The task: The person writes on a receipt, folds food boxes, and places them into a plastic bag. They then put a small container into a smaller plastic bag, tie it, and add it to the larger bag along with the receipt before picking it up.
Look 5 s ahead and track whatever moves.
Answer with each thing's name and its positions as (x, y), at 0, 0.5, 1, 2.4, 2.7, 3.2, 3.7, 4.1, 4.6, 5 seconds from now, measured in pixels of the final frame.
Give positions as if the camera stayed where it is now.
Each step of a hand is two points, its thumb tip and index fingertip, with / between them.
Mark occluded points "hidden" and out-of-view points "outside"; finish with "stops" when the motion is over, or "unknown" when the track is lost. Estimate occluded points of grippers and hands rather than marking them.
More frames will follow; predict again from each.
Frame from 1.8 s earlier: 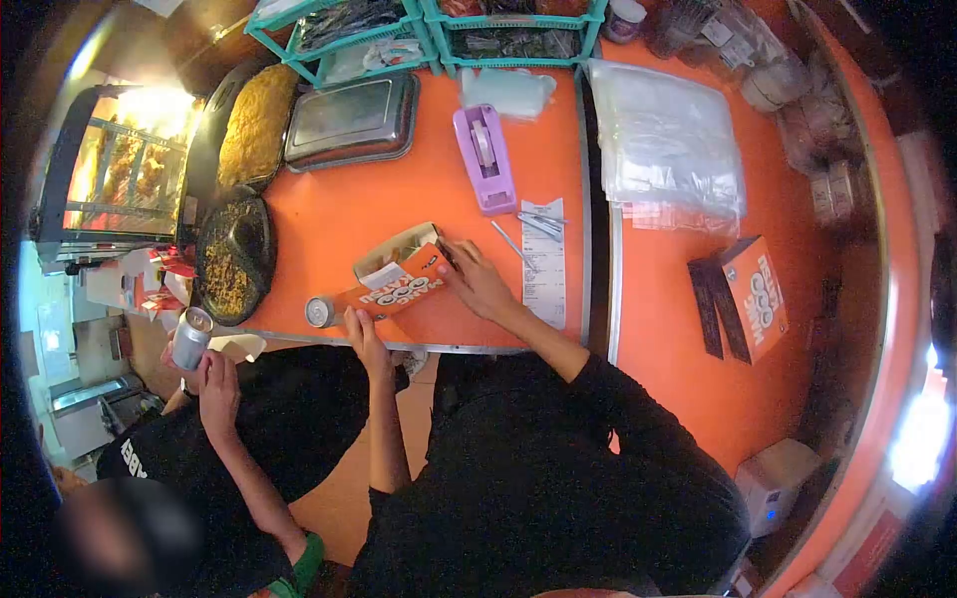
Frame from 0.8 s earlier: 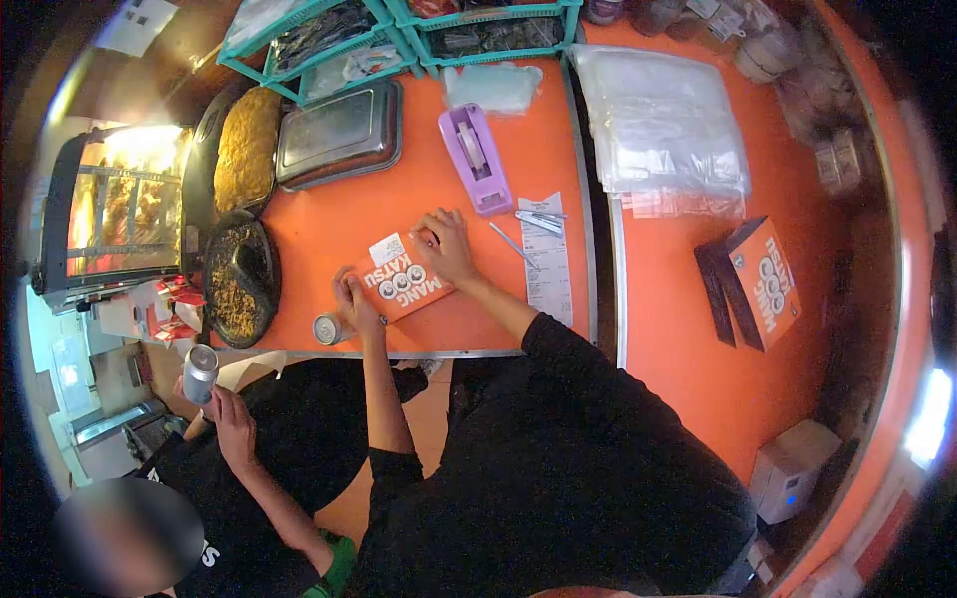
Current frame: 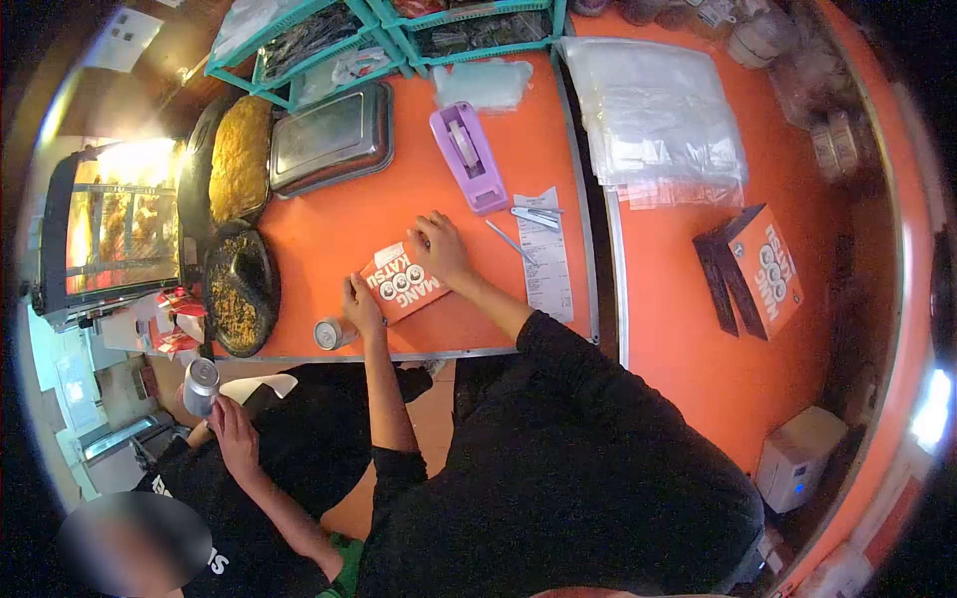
orange Mang Katsu food box with white label: (402, 281) (402, 285) (413, 284) (386, 259) stops
large clear plastic bag: hidden hidden hidden (670, 315) (609, 360) (542, 398) (498, 403) (537, 412) (542, 415) (541, 420)
left hand: (355, 276)/(362, 273) (370, 267)/(369, 269) (370, 267)/(368, 268) (688, 282)/(714, 224) (606, 348)/(664, 276) (535, 389)/(569, 359) (497, 347)/(503, 341) (462, 351)/(473, 336) (495, 411)/(500, 403) (525, 434)/(524, 427)
right hand: (413, 233)/(418, 230) (393, 250)/(396, 236) (420, 241)/(433, 237) (639, 405)/(634, 381) (711, 290)/(709, 259) (595, 389)/(585, 384) (564, 419)/(557, 405) (556, 387)/(557, 380) (521, 408)/(525, 402) (510, 424)/(505, 407)

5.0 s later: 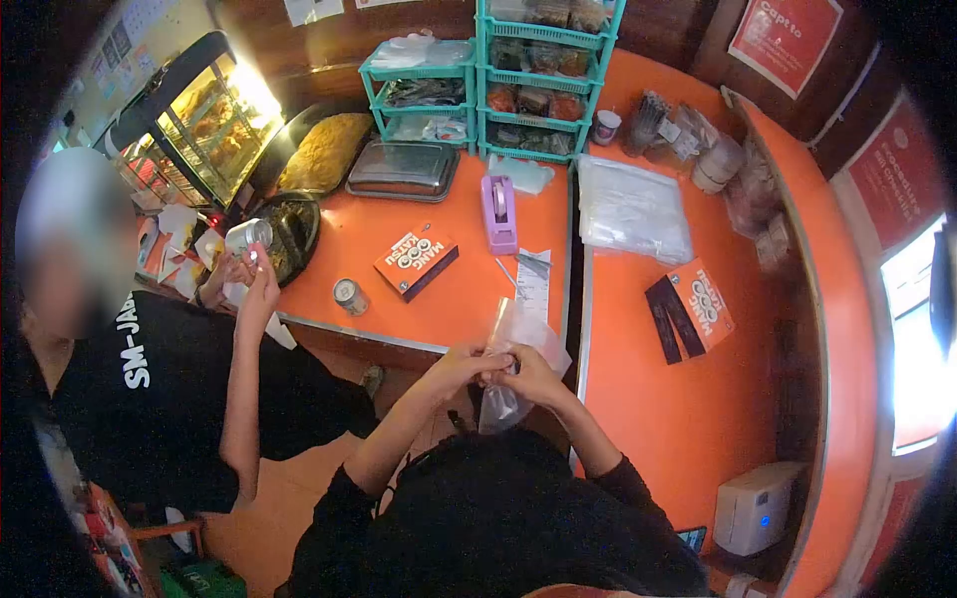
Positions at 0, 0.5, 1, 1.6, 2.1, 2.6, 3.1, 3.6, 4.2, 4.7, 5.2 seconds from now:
orange Mang Katsu food box with white label: (416, 260) (416, 260) (416, 260) (416, 260) (416, 260) (416, 260) (416, 260) (416, 260) (397, 241) (438, 285) (448, 291)
large clear plastic bag: (517, 366) (536, 333) (521, 343) (571, 344) (527, 369) (508, 346) (471, 328) (455, 323) (457, 310) (455, 296) (458, 300)
left hand: (508, 357)/(505, 362) (455, 339)/(454, 332) (458, 357)/(448, 327) (470, 360)/(477, 344) (467, 373)/(465, 333) (454, 357)/(447, 335) (419, 352)/(416, 316) (414, 344)/(405, 321) (419, 331)/(412, 295) (416, 327)/(404, 287) (410, 324)/(406, 306)
right hand: (487, 377)/(486, 362) (606, 321)/(618, 328) (583, 318)/(595, 313) (652, 306)/(661, 316) (579, 330)/(594, 330) (568, 329)/(578, 306) (530, 323)/(533, 315) (505, 305)/(501, 289) (413, 250)/(369, 215) (450, 296)/(414, 250) (455, 296)/(419, 262)

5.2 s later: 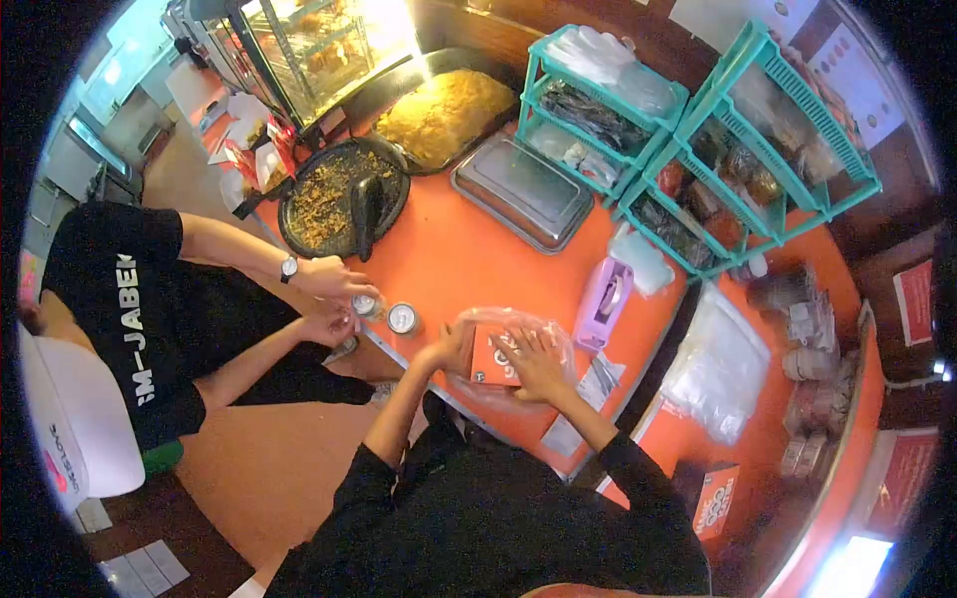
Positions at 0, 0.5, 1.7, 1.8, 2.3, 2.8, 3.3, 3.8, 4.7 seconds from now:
small clear plastic packet with white contents: hidden (603, 48) (624, 22) (626, 36) (634, 27) (656, 13) (753, 13) (778, 218) (549, 369)
left hand: (454, 356)/(459, 337) (463, 392)/(463, 344) (465, 386)/(466, 333) (468, 387)/(465, 332) (469, 372)/(472, 329) (579, 211)/(578, 181) (647, 107)/(646, 82) (627, 74)/(618, 59) (543, 368)/(560, 353)
right hand: (514, 388)/(496, 338) (609, 45)/(622, 46) (611, 26)/(630, 18) (610, 53)/(622, 48) outside (677, 8)/(680, 5) outside (779, 274)/(786, 273) (686, 505)/(740, 470)

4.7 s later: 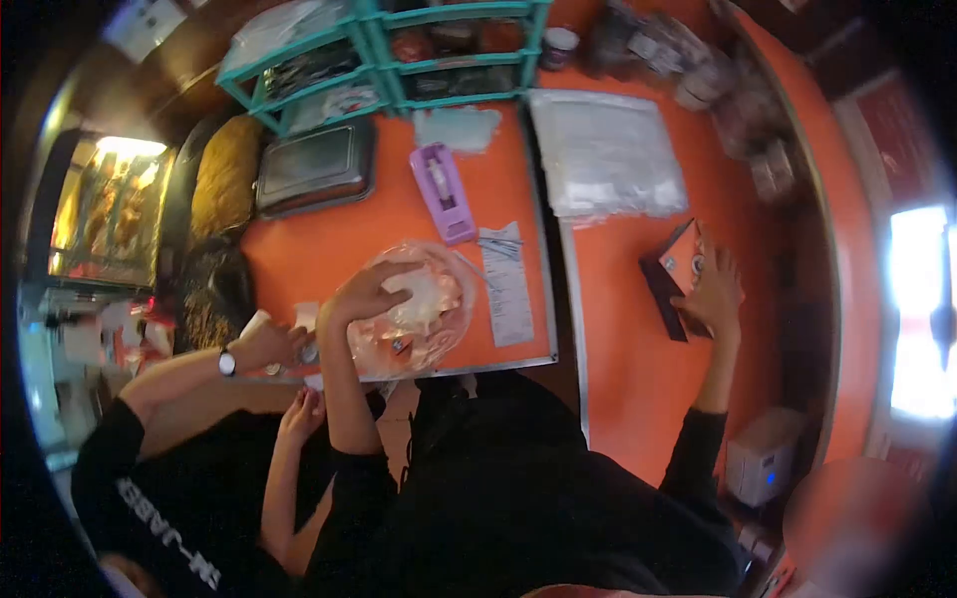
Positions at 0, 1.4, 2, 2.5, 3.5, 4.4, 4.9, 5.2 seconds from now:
orange Mang Katsu food box: (685, 278) (402, 299) (395, 304) (394, 302) (389, 295) (394, 316) stops
large clear plastic bag: (414, 311) (428, 334) (424, 329) (430, 314) (424, 332) (415, 341) (416, 329) (419, 314)
printed menu flyer: hidden hidden hidden (786, 261) (453, 233) (383, 299) stops
left hand: (410, 296)/(419, 269) (419, 361)/(352, 303) (393, 394)/(335, 339) (423, 369)/(359, 322) (400, 351)/(343, 307) (394, 361)/(336, 315) (382, 367)/(338, 340) (382, 352)/(359, 340)
right hand: (682, 303)/(706, 230) (428, 313)/(357, 274) (473, 268)/(473, 191) (773, 252)/(786, 246) (442, 268)/(442, 253) (414, 276)/(428, 252) (447, 255)/(450, 234) (459, 262)/(453, 257)

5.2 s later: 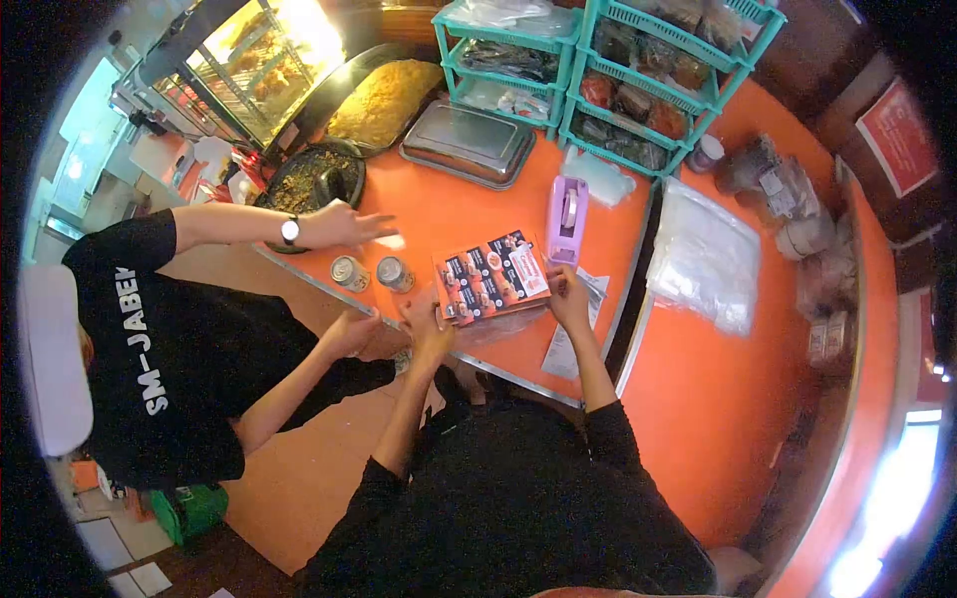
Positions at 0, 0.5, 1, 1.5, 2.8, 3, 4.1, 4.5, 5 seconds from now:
large clear plastic bag: (495, 306) (489, 301) (493, 297) (492, 292) (479, 293) (470, 288) (460, 280) stops
left hand: (444, 320)/(431, 300) (442, 314)/(419, 261) (439, 322)/(419, 249) (432, 289)/(427, 246) (354, 241)/(359, 223) (376, 242)/(380, 224) (382, 273)/(380, 264) (453, 283)/(441, 239) (478, 287)/(464, 230)
right hand: (555, 281)/(552, 275) (555, 280)/(549, 271) (552, 259)/(547, 247) (554, 239)/(553, 243) (576, 217)/(558, 217) (548, 231)/(536, 229) (548, 239)/(550, 235) (481, 279)/(473, 266) (463, 274)/(454, 258)

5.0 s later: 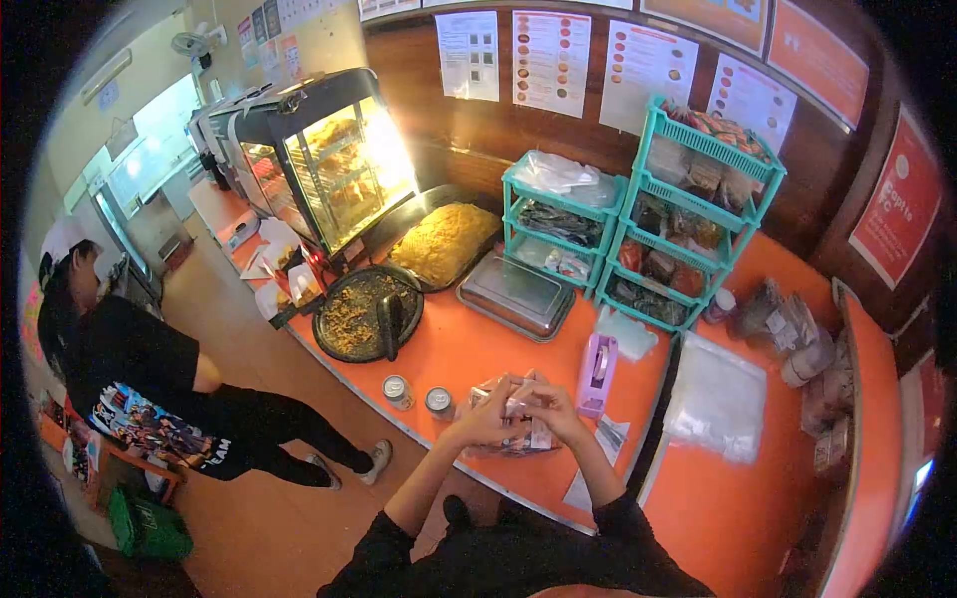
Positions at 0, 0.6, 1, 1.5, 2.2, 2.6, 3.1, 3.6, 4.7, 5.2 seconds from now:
left hand: (530, 425)/(525, 379) (490, 419)/(492, 413) (508, 415)/(497, 412) (503, 415)/(497, 414) (509, 415)/(502, 412) (509, 404)/(511, 405) (480, 411)/(477, 421) (500, 396)/(498, 399) (502, 399)/(508, 399) (501, 400)/(506, 397)
right hand: (518, 414)/(513, 400) (506, 396)/(508, 407) (510, 399)/(510, 409) (513, 408)/(517, 410) (512, 402)/(514, 412) (515, 397)/(518, 400) (537, 402)/(538, 396) (503, 410)/(507, 402) (515, 397)/(517, 392) (513, 397)/(513, 397)

